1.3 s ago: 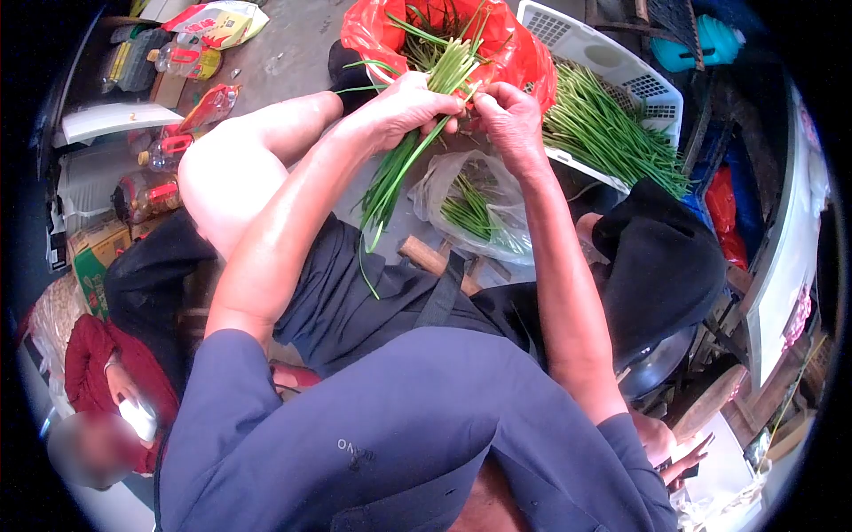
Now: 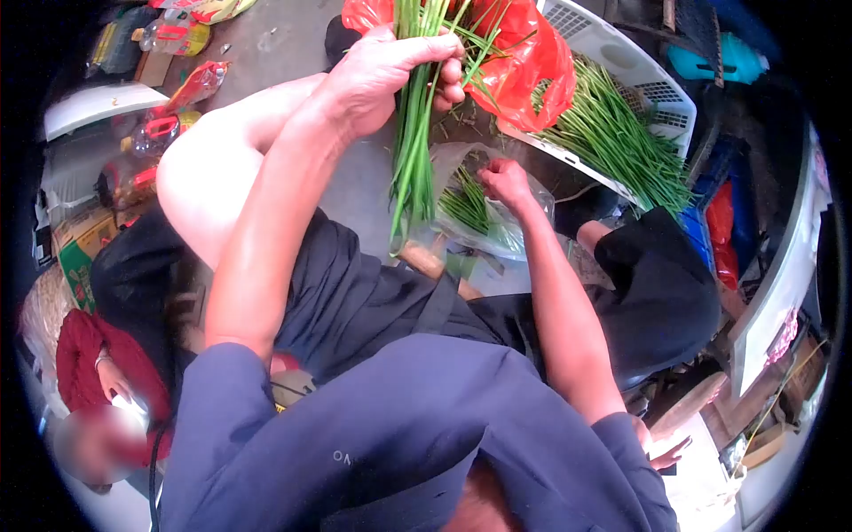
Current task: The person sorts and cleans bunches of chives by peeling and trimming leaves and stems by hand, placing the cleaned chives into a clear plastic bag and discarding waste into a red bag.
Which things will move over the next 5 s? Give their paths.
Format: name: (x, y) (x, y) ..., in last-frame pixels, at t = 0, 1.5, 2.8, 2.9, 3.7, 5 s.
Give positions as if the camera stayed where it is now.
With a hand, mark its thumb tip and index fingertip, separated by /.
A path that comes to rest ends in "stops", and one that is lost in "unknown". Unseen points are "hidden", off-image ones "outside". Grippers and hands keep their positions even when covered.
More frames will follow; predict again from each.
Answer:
bunch of green chives: (418, 100) (424, 135) (433, 143) (433, 143) (429, 137) (436, 140)
few chive stalks: hidden (483, 188) (463, 153) (462, 156) (438, 162) (447, 169)
left hand: (455, 40)/(462, 52) (480, 120)/(479, 117) (481, 136)/(477, 133) (480, 135)/(479, 130) (474, 101)/(475, 101) (484, 116)/(489, 117)
right hand: (478, 170)/(485, 179) (515, 136)/(506, 127) (526, 111)/(515, 119) (533, 109)/(523, 117) (509, 75)/(494, 87) (498, 87)/(488, 105)

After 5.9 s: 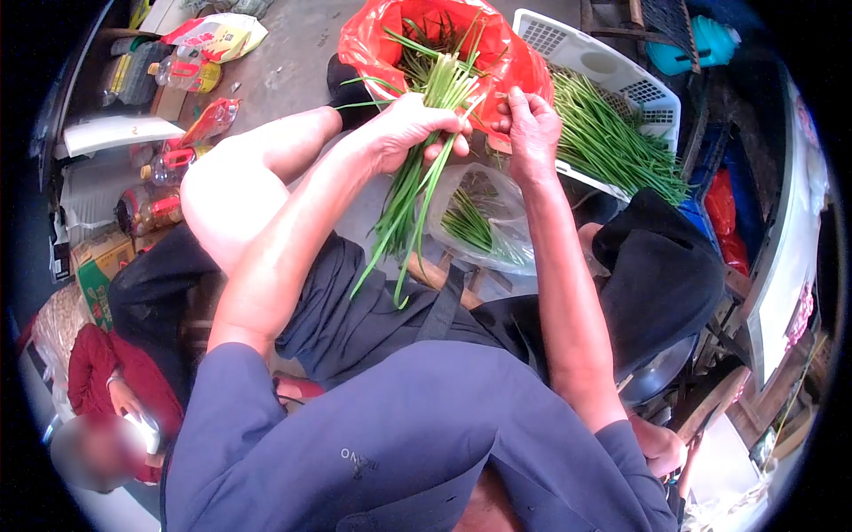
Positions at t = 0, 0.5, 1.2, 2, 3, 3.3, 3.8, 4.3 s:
bunch of green chives: (421, 153) (404, 127) (375, 85) (381, 98) (413, 161) (432, 178) (428, 177) (429, 163)
few chive stalks: hidden hidden hidden (480, 209) (479, 200) (468, 202) (459, 185) (474, 193)
left hand: (465, 122)/(468, 128) (443, 80)/(449, 91) (392, 43)/(404, 46) (396, 47)/(400, 45) (462, 128)/(461, 128) (480, 170)/(482, 167) (478, 159)/(475, 155) (471, 139)/(471, 137)
right hand: (513, 91)/(504, 100) (516, 98)/(511, 111) (471, 193)/(470, 193) (480, 187)/(485, 190) (502, 168)/(499, 173) (512, 153)/(505, 158) (519, 144)/(510, 145) (519, 145)/(512, 146)

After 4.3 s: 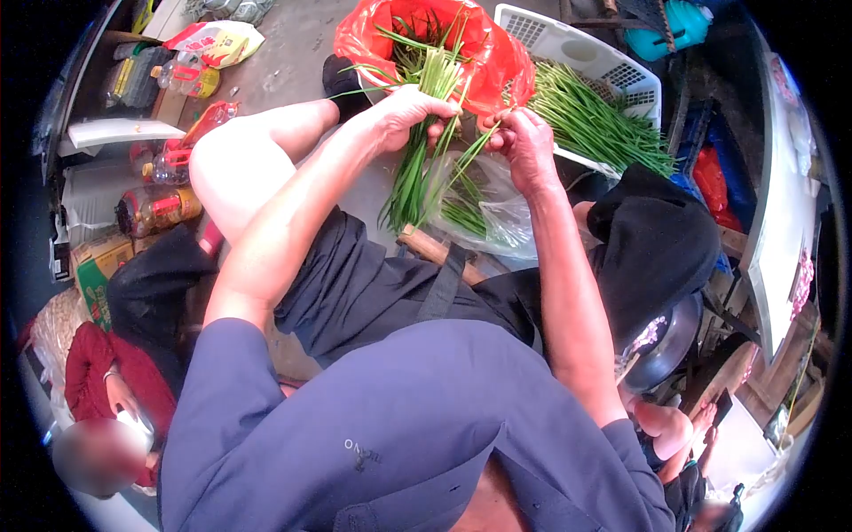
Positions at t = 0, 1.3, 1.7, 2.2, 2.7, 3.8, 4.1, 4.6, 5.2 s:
few chive stalks: (465, 162) (441, 161) (431, 177) (426, 170) hidden hidden hidden hidden hidden
left hand: (458, 111)/(458, 111) (465, 128)/(465, 127) (468, 130)/(464, 126) (463, 135)/(462, 131) (463, 125)/(461, 128) (463, 118)/(464, 125) (469, 126)/(464, 122) (468, 128)/(458, 127) (466, 122)/(456, 120)
right hand: (504, 114)/(497, 116) (493, 106)/(484, 116) (475, 109)/(470, 129) (495, 110)/(488, 131) (474, 104)/(465, 126) (498, 104)/(486, 118) (506, 94)/(484, 112) (524, 97)/(498, 108) (477, 106)/(472, 121)

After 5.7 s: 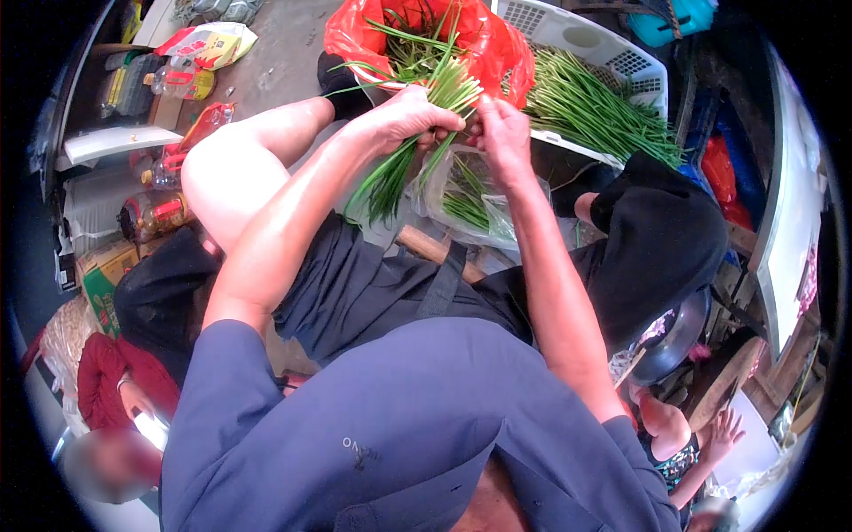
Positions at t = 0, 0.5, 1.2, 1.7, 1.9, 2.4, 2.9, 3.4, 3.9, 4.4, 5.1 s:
bunch of green chives: (415, 138) (412, 141) (416, 140) (396, 82) (393, 74) (391, 71) (403, 136) (417, 151) (416, 140) (410, 143) (411, 146)
few chive stalks: hidden hidden hidden hidden hidden (469, 191) (472, 174) (463, 164) (456, 157) (432, 154) (435, 153)
left hand: (463, 123)/(454, 121) (462, 124)/(456, 119) (461, 125)/(452, 123) (429, 61)/(428, 64) (421, 50)/(422, 55) (431, 55)/(425, 60) (453, 120)/(451, 116) (473, 137)/(467, 136) (459, 121)/(457, 117) (451, 130)/(448, 123) (457, 120)/(456, 121)
right hand: (479, 99)/(470, 119) (482, 92)/(471, 105) (480, 100)/(468, 110) (472, 173)/(471, 177) (471, 172)/(472, 174) (467, 160)/(474, 163) (482, 114)/(486, 129) (482, 99)/(476, 111) (476, 100)/(468, 110) (469, 118)/(468, 125) (474, 103)/(469, 106)

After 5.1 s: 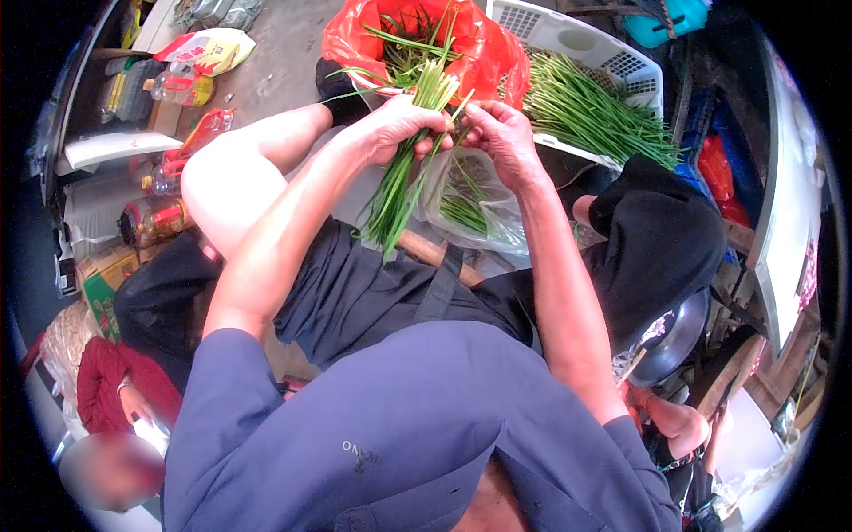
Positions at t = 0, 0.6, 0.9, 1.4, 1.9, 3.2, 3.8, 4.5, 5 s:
bunch of green chives: (409, 150) (410, 149) (411, 149) (407, 151) (408, 148) (351, 112) (316, 86) (342, 65) (383, 127)
left hand: (453, 124)/(453, 125) (451, 126)/(453, 127) (453, 128)/(455, 126) (450, 128)/(451, 130) (450, 127)/(451, 128) (388, 68)/(384, 74) (338, 40)/(350, 32) (373, 37)/(382, 33) (426, 107)/(426, 107)
right hand: (470, 107)/(465, 110) (460, 111)/(453, 118) (459, 114)/(454, 119) (452, 116)/(446, 122) (459, 117)/(452, 123) (504, 54)/(501, 59) (472, 129)/(476, 152) (453, 172)/(459, 176) (462, 108)/(452, 131)

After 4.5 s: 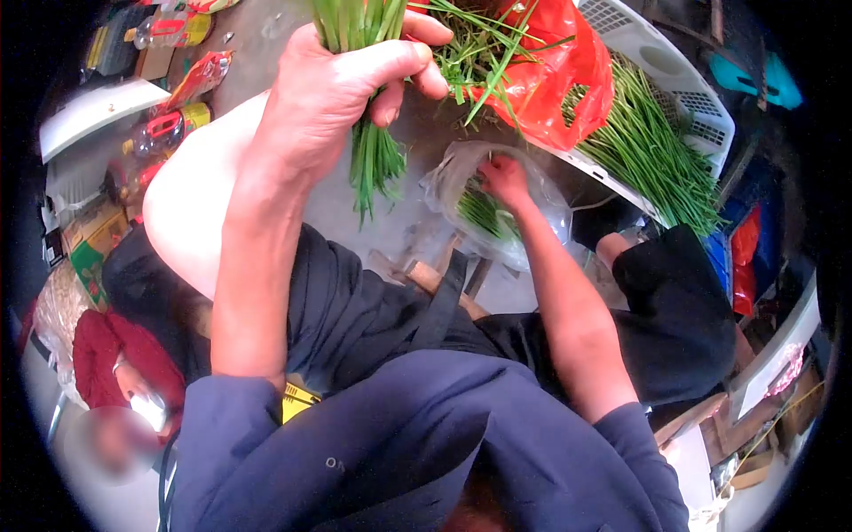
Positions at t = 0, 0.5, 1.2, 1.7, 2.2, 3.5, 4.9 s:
bunch of green chives: (369, 86) (417, 164) (447, 204) (451, 202) (451, 198) (443, 195) (401, 89)
few chive stalks: hidden (493, 195) (476, 217) (469, 210) (460, 230) hidden hidden
left hand: (432, 50)/(446, 35) (484, 157)/(481, 148) (506, 206)/(501, 199) (513, 198)/(506, 189) (514, 188)/(508, 185) (508, 181)/(509, 174) (464, 49)/(465, 45)
right hand: (481, 167)/(486, 171) (524, 146)/(501, 163) (597, 147)/(566, 154) (546, 148)/(534, 155) (570, 142)/(552, 151) (535, 131)/(519, 143) (479, 187)/(484, 182)

